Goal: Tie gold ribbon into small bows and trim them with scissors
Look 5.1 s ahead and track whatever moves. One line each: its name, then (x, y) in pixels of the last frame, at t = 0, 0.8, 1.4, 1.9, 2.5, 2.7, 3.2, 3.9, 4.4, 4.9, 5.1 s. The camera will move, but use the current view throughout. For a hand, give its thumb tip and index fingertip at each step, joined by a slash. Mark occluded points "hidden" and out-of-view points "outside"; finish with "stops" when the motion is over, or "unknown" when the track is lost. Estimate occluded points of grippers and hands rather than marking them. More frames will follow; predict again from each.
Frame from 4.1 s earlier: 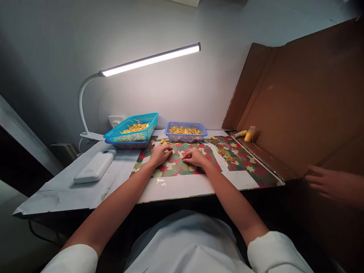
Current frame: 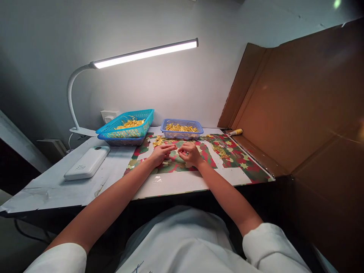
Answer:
left hand: (176, 147)/(176, 147) (179, 151)/(178, 153) (179, 150)/(175, 149) (179, 152)/(178, 152) (179, 151)/(178, 155) (179, 150)/(177, 154) (178, 151)/(177, 152) (178, 155)/(176, 159) (177, 155)/(175, 159) (175, 157)/(174, 159) (173, 157)/(173, 159)

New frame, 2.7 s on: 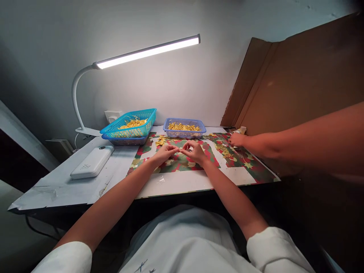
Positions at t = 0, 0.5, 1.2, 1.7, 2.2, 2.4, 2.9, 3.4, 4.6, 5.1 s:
left hand: (181, 149)/(180, 153) (181, 150)/(180, 151) (181, 154)/(179, 158) (180, 154)/(178, 158) (177, 156)/(177, 158) (176, 156)/(175, 158) (181, 150)/(176, 156) (180, 152)/(172, 155) (180, 149)/(174, 154) (180, 149)/(176, 154)

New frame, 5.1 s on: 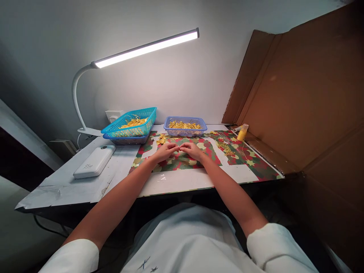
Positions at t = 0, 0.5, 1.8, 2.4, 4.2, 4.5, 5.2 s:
small gold ribbon bow: (179, 148) (181, 147) (179, 150) (181, 149) (177, 144) (171, 141) (156, 136)
small thread scissors: hidden hidden hidden (188, 150) (186, 146) (193, 144) (203, 148)
right hand: (180, 149)/(179, 151) (182, 149)/(182, 153) (184, 150)/(185, 154) (182, 148)/(183, 152) (185, 147)/(187, 149) (191, 144)/(191, 146) (195, 159)/(191, 157)

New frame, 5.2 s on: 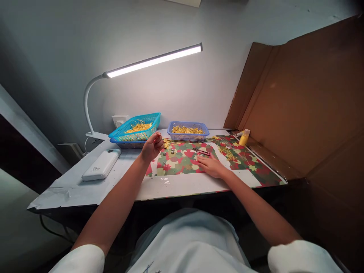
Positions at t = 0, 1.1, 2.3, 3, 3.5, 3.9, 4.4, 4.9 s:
small gold ribbon bow: (161, 140) hidden (181, 144) (182, 149) stops
left hand: (161, 132)/(159, 137) (199, 164)/(200, 163) (181, 149)/(180, 144) (181, 152)/(182, 143) (182, 154)/(183, 144) stops
right hand: (198, 164)/(194, 161) (199, 133)/(197, 139) (187, 148)/(187, 149) (185, 151)/(184, 154) stops

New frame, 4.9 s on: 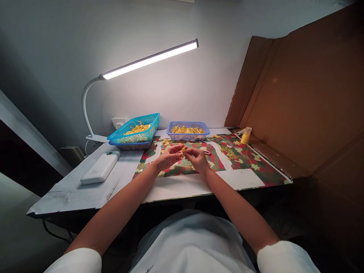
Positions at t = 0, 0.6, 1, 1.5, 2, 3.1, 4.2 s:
small gold ribbon bow: (184, 151) (181, 152) (183, 153) (184, 151) (183, 159) (182, 154) (182, 153)
left hand: (182, 155)/(184, 146) (180, 154)/(182, 146) (182, 156)/(184, 148) (183, 154)/(184, 147) (184, 162)/(186, 156) (178, 151)/(177, 152) (183, 150)/(182, 151)
right hand: (182, 153)/(183, 155) (183, 153)/(183, 155) (182, 153)/(182, 156) (184, 152)/(182, 152) (206, 137)/(203, 139) (185, 153)/(186, 154) (182, 150)/(185, 154)

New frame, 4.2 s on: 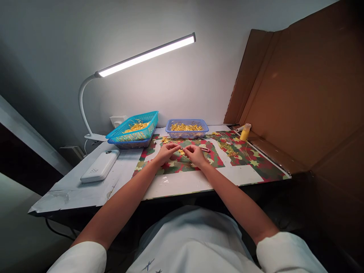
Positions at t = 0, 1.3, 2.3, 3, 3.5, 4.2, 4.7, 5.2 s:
left hand: (182, 147)/(181, 149) (181, 156)/(183, 154) (182, 153)/(182, 151) (184, 157)/(183, 150) (181, 149)/(178, 147) (184, 150)/(179, 149) stops
right hand: (181, 148)/(184, 151) (193, 132)/(193, 134) (200, 132)/(200, 134) (192, 142)/(192, 145) (194, 141)/(194, 146) (185, 149)/(191, 154) stops

